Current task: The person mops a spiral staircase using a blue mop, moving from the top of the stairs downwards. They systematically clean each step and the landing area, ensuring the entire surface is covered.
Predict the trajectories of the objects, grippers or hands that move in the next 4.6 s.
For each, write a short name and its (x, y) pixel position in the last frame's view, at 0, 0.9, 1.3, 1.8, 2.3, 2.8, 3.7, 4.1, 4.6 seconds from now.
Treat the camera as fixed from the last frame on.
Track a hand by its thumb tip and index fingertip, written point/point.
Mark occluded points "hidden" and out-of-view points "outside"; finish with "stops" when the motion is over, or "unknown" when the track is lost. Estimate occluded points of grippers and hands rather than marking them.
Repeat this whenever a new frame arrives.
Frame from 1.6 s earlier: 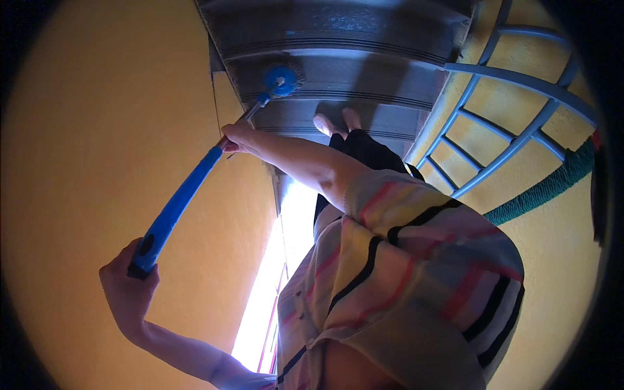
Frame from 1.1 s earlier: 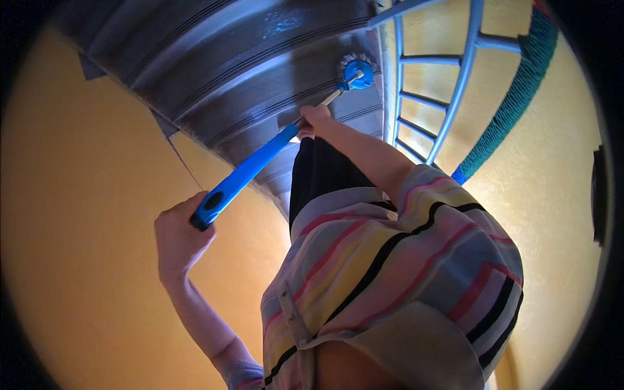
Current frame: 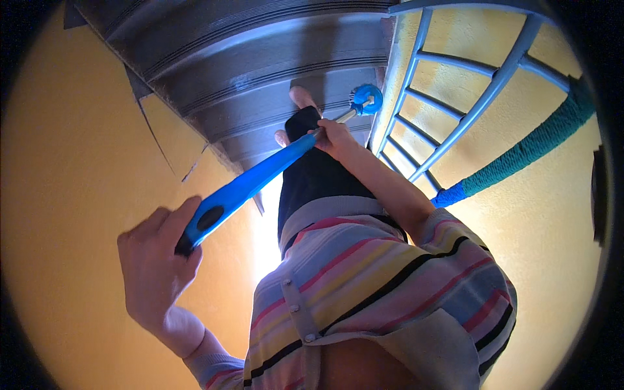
blue spin mop: (316, 136) (310, 178) (309, 161) (288, 172) (239, 217) (258, 231) (263, 239) (253, 221) (265, 253)
left hand: (199, 234)/(197, 200) (244, 233)/(245, 213) (244, 244)/(243, 221) (252, 256)/(244, 243) (265, 293)/(253, 291) (291, 296)/(286, 291) (299, 310)/(289, 305) (301, 283)/(288, 281) (305, 319)/(292, 317)
right hand: (320, 118)/(318, 123) (315, 157)/(316, 156) (314, 133)/(313, 139) (291, 139)/(289, 146) (242, 209)/(244, 199) (259, 215)/(259, 213) (256, 228)/(261, 225) (245, 208)/(249, 203) (264, 239)/(267, 239)

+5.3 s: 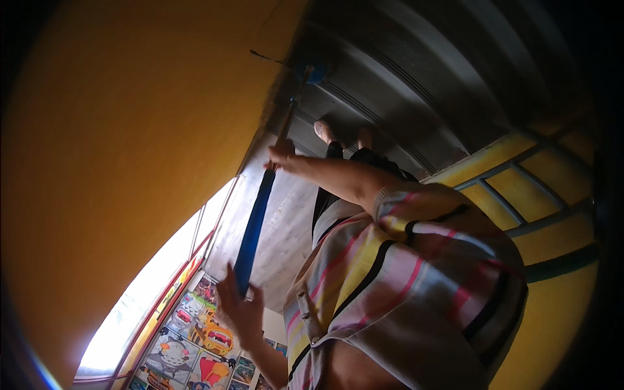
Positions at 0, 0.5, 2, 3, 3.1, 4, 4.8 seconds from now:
blue spin mop: (272, 168) (297, 156) (291, 142) (349, 140) (375, 148) (403, 159) (348, 183)
left hand: (240, 286)/(222, 269) (210, 271)/(195, 243) (165, 287)/(150, 273) (245, 189)/(269, 156) (287, 181)/(310, 155) (334, 171)/(359, 152) (238, 213)/(250, 195)
right hand: (266, 149)/(266, 154) (286, 139)/(287, 142) (285, 122)/(284, 127) (340, 131)/(341, 136) (365, 139)/(366, 143) (408, 150)/(405, 149) (378, 165)/(376, 169)

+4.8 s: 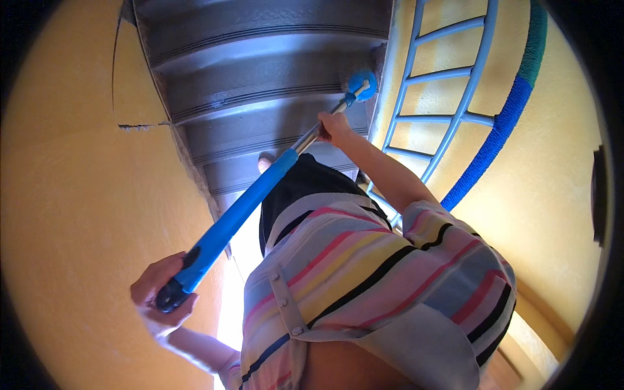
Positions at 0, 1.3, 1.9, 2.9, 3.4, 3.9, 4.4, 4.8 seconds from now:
blue spin mop: (297, 147) (197, 172) (210, 270) (263, 187) (192, 278) (212, 299) (267, 221) (325, 155)
left hand: (198, 292)/(184, 259) (244, 347)/(254, 347) outside outside outside outside outside (227, 300)/(233, 310)
right hand: (317, 114)/(320, 121) (187, 147)/(188, 152) (193, 233)/(195, 235) (261, 148)/(264, 151) (183, 244)/(185, 246) (198, 256)/(201, 262) (279, 178)/(282, 187) (321, 142)/(321, 147)

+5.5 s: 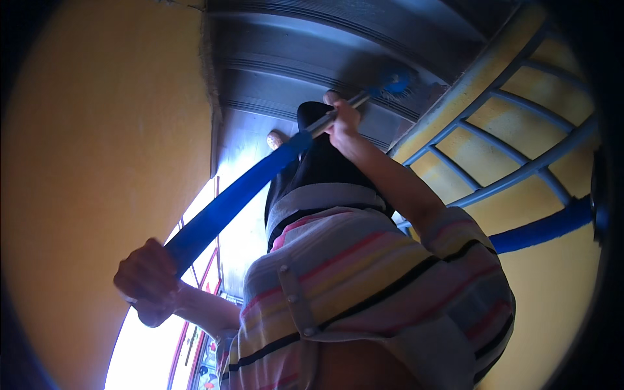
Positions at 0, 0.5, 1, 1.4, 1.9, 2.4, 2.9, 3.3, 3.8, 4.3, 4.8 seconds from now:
blue spin mop: (310, 134) (169, 176) (159, 211) (158, 246) (155, 193) (141, 184) (47, 220) (41, 212) (73, 192) (95, 204) (190, 217)
left hand: (155, 303)/(157, 303) (177, 338)/(167, 326) (138, 343)/(124, 335) (147, 354)/(139, 342) (128, 320)/(136, 314) (71, 252)/(78, 254) unknown
right hand: (338, 100)/(340, 107) (195, 103)/(195, 106) (181, 141)/(179, 145) (173, 182)/(176, 185) (180, 127)/(181, 128) (192, 136)/(197, 134) (103, 161)/(106, 160) (69, 156)/(69, 162) (103, 138)/(105, 139) (139, 145)/(143, 148) (268, 143)/(270, 144)

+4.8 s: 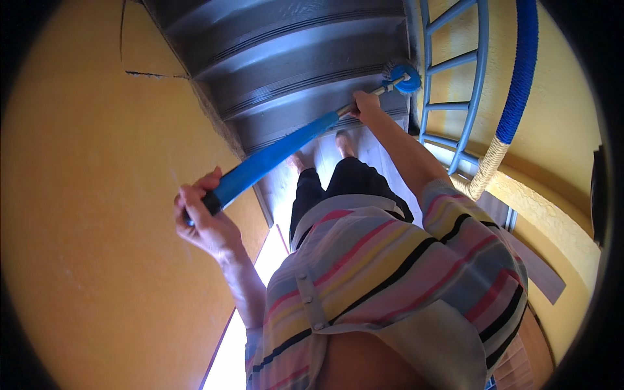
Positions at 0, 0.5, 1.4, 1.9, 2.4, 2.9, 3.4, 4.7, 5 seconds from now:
blue spin mop: (338, 114) (221, 197) (245, 154) (359, 89) (363, 122) (271, 182) (216, 203) (253, 179) (345, 98)
left hand: (178, 196)/(202, 195) (143, 345)/(151, 338) (196, 286)/(178, 269) (300, 180)/(295, 152) (260, 204)/(253, 170) (204, 319)/(185, 306) (231, 331)/(209, 326) (216, 305)/(202, 300) (277, 199)/(271, 173)
right hand: (350, 94)/(350, 98) (235, 154)/(240, 163) (254, 121)/(260, 130) (358, 72)/(359, 80) (363, 107)/(361, 113) (289, 138)/(290, 147) (216, 171)/(221, 177) (266, 141)/(270, 143) (342, 76)/(340, 82)

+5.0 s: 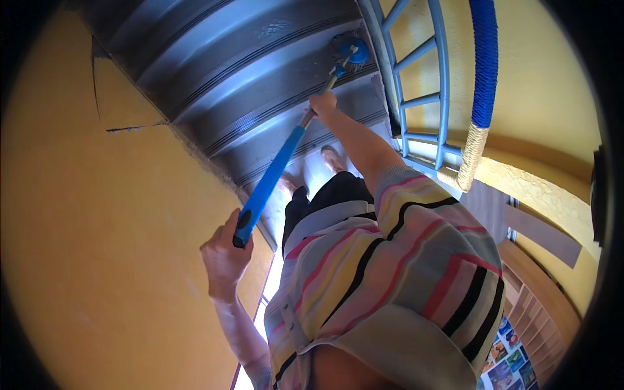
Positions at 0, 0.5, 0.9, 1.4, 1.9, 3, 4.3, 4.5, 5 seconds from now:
blue spin mop: (303, 124) (303, 146) (307, 184) (281, 198) (233, 248) (302, 215) (245, 266) (243, 259) (270, 218)
left hand: (243, 235)/(232, 215) (196, 244)/(191, 222) (210, 295)/(202, 273) (249, 291)/(241, 279) (244, 325)/(229, 318) (262, 298)/(249, 282) (263, 331)/(250, 330) (255, 328)/(242, 326) (251, 305)/(237, 297)
right hand: (306, 97)/(306, 103) (313, 134)/(314, 133) (319, 155)/(321, 156) (288, 170)/(286, 174) (239, 229)/(245, 231) (311, 195)/(314, 196) (242, 244)/(244, 248) (242, 240)/(243, 241) (273, 199)/(275, 197)

